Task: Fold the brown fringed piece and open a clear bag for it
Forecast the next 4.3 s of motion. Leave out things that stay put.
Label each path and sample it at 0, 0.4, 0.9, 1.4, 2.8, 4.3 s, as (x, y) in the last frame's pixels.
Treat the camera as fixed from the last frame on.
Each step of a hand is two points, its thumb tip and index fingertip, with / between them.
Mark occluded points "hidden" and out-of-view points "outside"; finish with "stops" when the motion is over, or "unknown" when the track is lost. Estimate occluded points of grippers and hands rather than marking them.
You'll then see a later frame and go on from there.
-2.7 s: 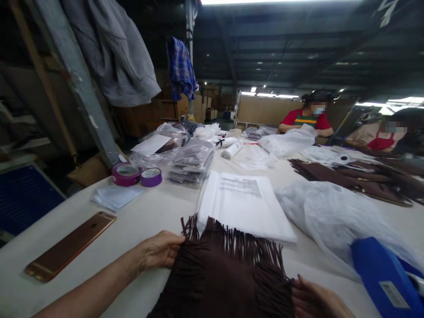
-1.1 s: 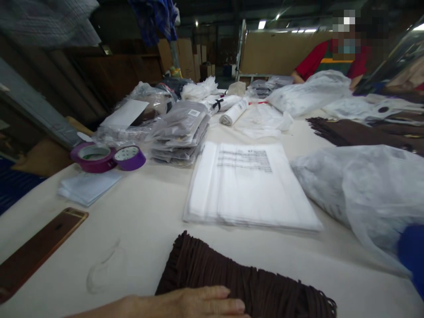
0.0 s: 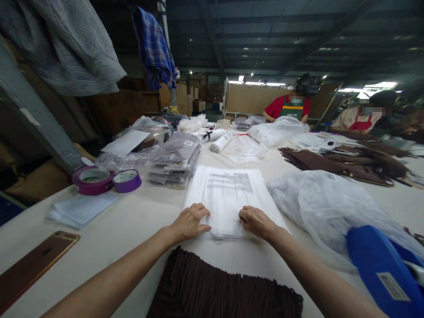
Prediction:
clear plastic bag with printed text: (229, 197) (229, 196) (229, 197) (231, 197) (233, 197) (233, 209)
left hand: (207, 228)/(209, 218) (211, 230)/(212, 214) (216, 230)/(218, 215) (231, 231)/(227, 222) (236, 222)/(227, 220) unknown
right hand: (238, 221)/(241, 223) (240, 225)/(240, 220) (236, 218)/(241, 220) (236, 216)/(242, 218) (240, 216)/(241, 222) (289, 260)/(292, 252)

